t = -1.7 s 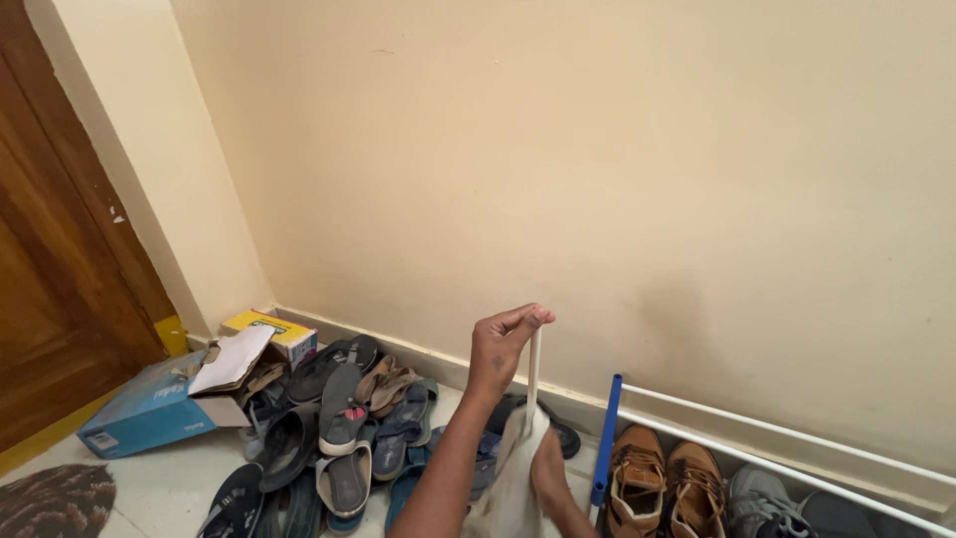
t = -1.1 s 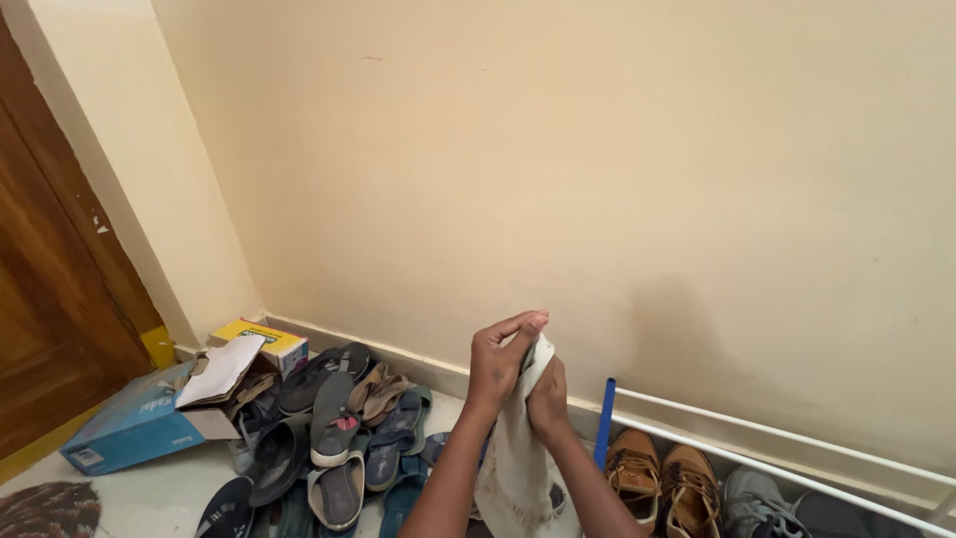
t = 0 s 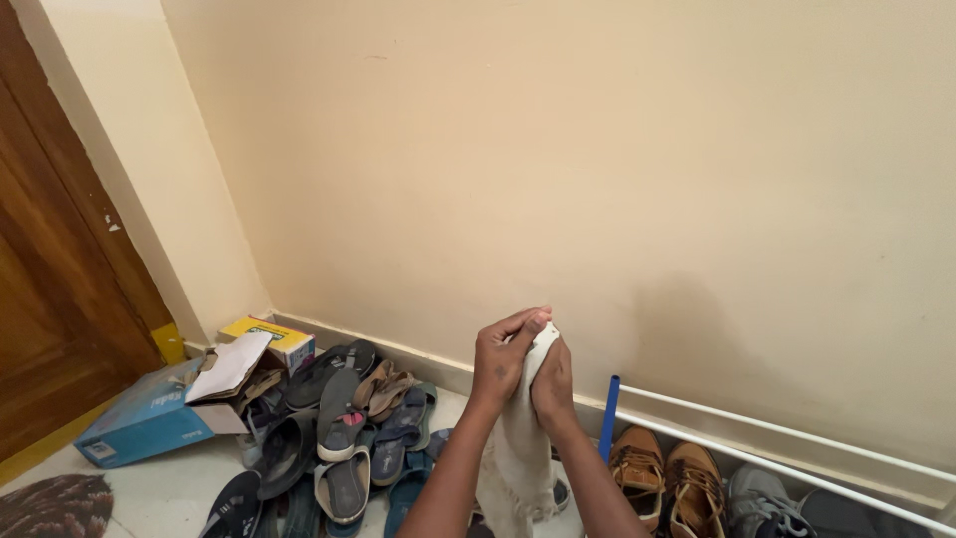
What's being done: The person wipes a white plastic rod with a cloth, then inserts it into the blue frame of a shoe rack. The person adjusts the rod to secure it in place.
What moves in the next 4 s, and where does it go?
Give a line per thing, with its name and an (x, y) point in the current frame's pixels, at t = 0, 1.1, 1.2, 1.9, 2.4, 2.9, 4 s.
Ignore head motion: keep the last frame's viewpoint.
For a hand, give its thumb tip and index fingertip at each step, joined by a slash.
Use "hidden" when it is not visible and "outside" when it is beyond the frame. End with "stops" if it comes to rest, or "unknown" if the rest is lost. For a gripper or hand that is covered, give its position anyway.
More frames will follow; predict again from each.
white plastic rod: (532, 403) (523, 401) (524, 374) (526, 411) (524, 385) (522, 357) (519, 392)
off-white cloth: (517, 448) (504, 493) (503, 479) (507, 506) (506, 455) (502, 472) (498, 482)
left hand: (541, 319)/(547, 316) (529, 310)/(533, 308) (530, 311)/(534, 309) (532, 311)/(537, 310) (539, 316)/(536, 313) (530, 318)/(527, 315) (532, 323)/(522, 324)
right hand: (556, 334)/(527, 328) (534, 430)/(529, 409) (534, 401)/(526, 383) (534, 460)/(520, 450) (544, 336)/(520, 328) (533, 375)/(511, 361) (531, 431)/(519, 412)

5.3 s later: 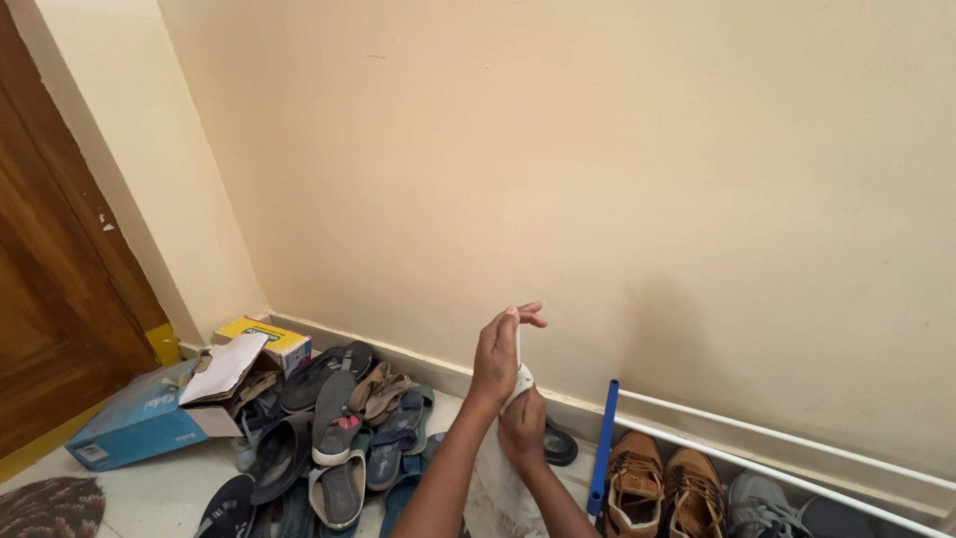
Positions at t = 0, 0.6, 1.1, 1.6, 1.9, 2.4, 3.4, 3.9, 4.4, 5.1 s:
white plastic rod: (518, 363) (512, 414) (513, 335) (516, 325) (517, 400) (522, 355) (530, 354) (521, 385) stops
off-white cloth: (497, 478) (499, 506) (492, 459) (494, 450) (490, 497) (499, 466) (502, 484) (499, 495) (521, 438) (506, 493)
left hand: (509, 309)/(539, 328) (500, 307)/(537, 308) (507, 297)/(536, 293) (512, 297)/(540, 296) (514, 301)/(542, 301) (518, 301)/(538, 293) (525, 305)/(546, 295) (518, 307)/(541, 296) (537, 299)/(532, 271) (513, 299)/(530, 283)
right hand: (521, 387)/(504, 382) (512, 454)/(504, 450) (526, 368)/(514, 350) (522, 355)/(506, 334) (521, 456)/(517, 440) (544, 373)/(520, 371) (540, 375)/(520, 384) (541, 400)/(515, 397) (553, 283)/(525, 288) (524, 382)/(504, 387)

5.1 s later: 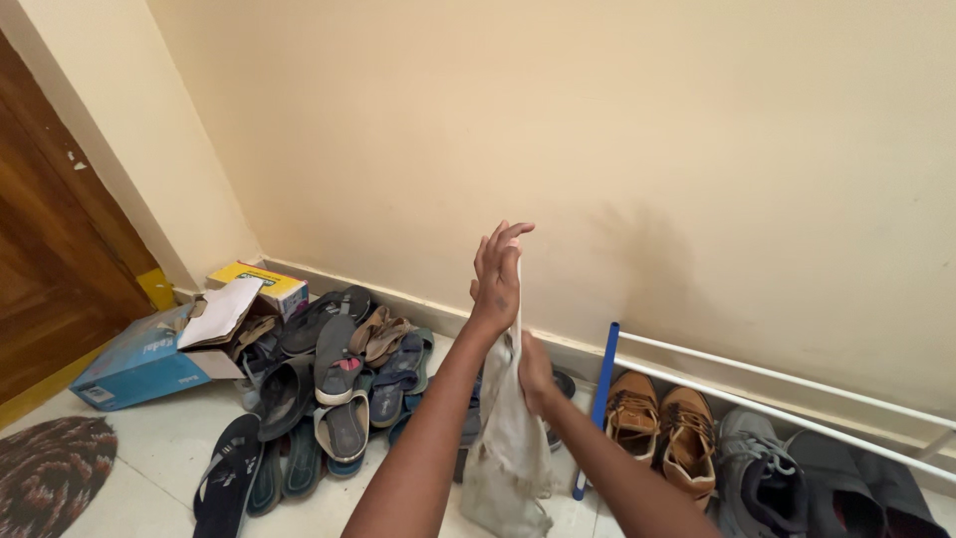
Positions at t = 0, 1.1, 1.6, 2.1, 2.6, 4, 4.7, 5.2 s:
white plastic rod: (517, 332) hidden (521, 328) (510, 348) hidden (476, 318) (394, 305) (364, 269)
off-white cloth: (505, 441) (518, 395) (504, 434) (500, 451) (515, 400) (498, 469) (564, 436) (561, 414)
left hand: (513, 246)/(531, 229) (536, 249)/(525, 220) (521, 245)/(521, 222) (506, 249)/(510, 228) (526, 248)/(523, 223) (463, 307)/(486, 341) (247, 298)/(300, 285) (504, 288)/(492, 280)
right hand: (523, 333)/(503, 338) (549, 248)/(526, 251) (534, 323)/(519, 322) (518, 368)/(499, 373) (545, 263)/(524, 265) (505, 366)/(491, 373) (606, 311)/(600, 345) (594, 299)/(574, 305)

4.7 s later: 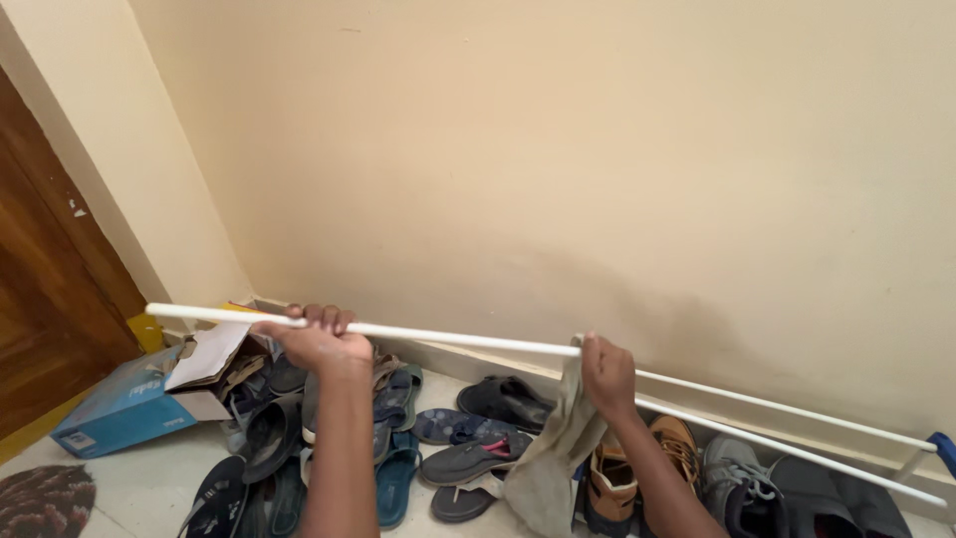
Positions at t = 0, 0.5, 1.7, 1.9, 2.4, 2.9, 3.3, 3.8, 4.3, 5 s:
white plastic rod: (385, 332) (357, 298) (379, 248) (379, 235) (416, 299) (382, 285) (399, 286) (420, 266) (483, 291) (575, 304)
off-white cloth: (553, 456) (548, 434) (552, 432) (545, 433) (547, 441) (529, 446) (528, 450) (518, 492) (519, 515) (539, 532)
left hand: (246, 329)/(297, 316) (489, 313)/(478, 306) (513, 315)/(492, 307) (507, 312)/(486, 300) (458, 308)/(457, 300) (466, 311)/(452, 299) (469, 312)/(457, 295) (503, 324)/(492, 297) (563, 367)/(549, 338) (648, 423)/(641, 392)
right hand: (588, 333)/(585, 366) (575, 321)/(557, 328) (565, 350)/(560, 335) (571, 358)/(559, 348) (586, 336)/(569, 318) (539, 345)/(539, 323) (569, 334)/(560, 324) (515, 369)/(511, 362) (498, 445)/(495, 415) (597, 336)/(580, 324)

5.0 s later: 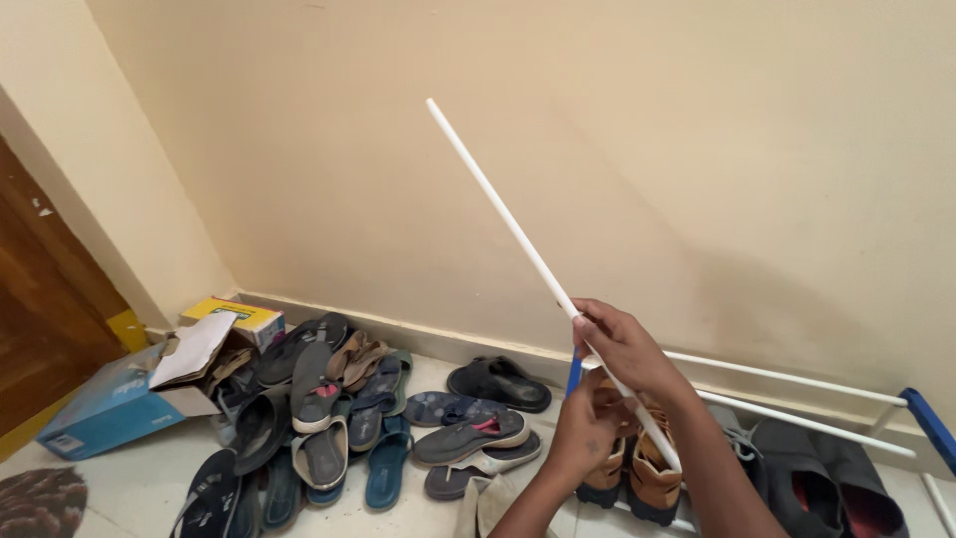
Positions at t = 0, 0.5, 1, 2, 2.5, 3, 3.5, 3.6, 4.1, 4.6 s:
white plastic rod: (556, 287) (706, 355) (774, 415) (765, 439) (763, 432) (764, 433) (762, 431) (764, 431) (759, 429) (764, 437)
left hand: (631, 399)/(624, 370) (557, 369)/(509, 338) (571, 372)/(562, 342) (572, 401)/(554, 359) stops
right hand: (578, 317)/(562, 307) (728, 373)/(719, 353) (772, 429)/(763, 409) (710, 433)/(692, 413) (706, 429)/(691, 408) (704, 427)/(692, 413) (703, 423)/(690, 410) (704, 422)/(692, 411) (690, 424)/(681, 406) (633, 415)/(628, 397)

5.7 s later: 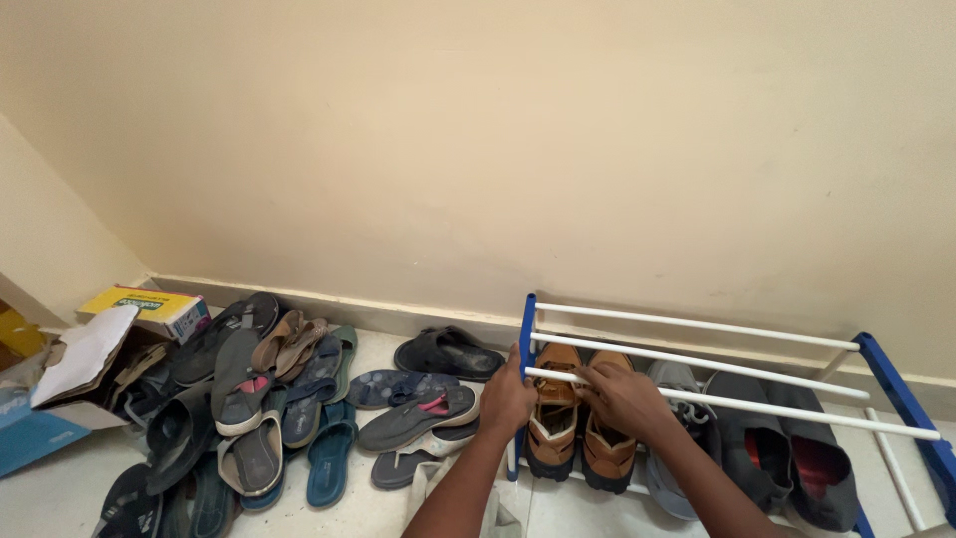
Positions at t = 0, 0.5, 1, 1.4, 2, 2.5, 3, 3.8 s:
white plastic rod: (729, 402) (723, 397) (713, 402) (709, 399) (712, 400) stops
left hand: (527, 382)/(511, 342) (525, 383)/(515, 342) (526, 385)/(511, 346) (525, 384)/(513, 343) (526, 383)/(513, 345) (527, 381)/(513, 344) (526, 383)/(516, 343) (534, 377)/(540, 367)
right hand: (578, 394)/(580, 372) (597, 388)/(593, 373) (590, 385)/(593, 390) (586, 388)/(586, 374) (596, 387)/(581, 371) (594, 386)/(581, 371) (588, 387)/(583, 373) (791, 425)/(805, 422)

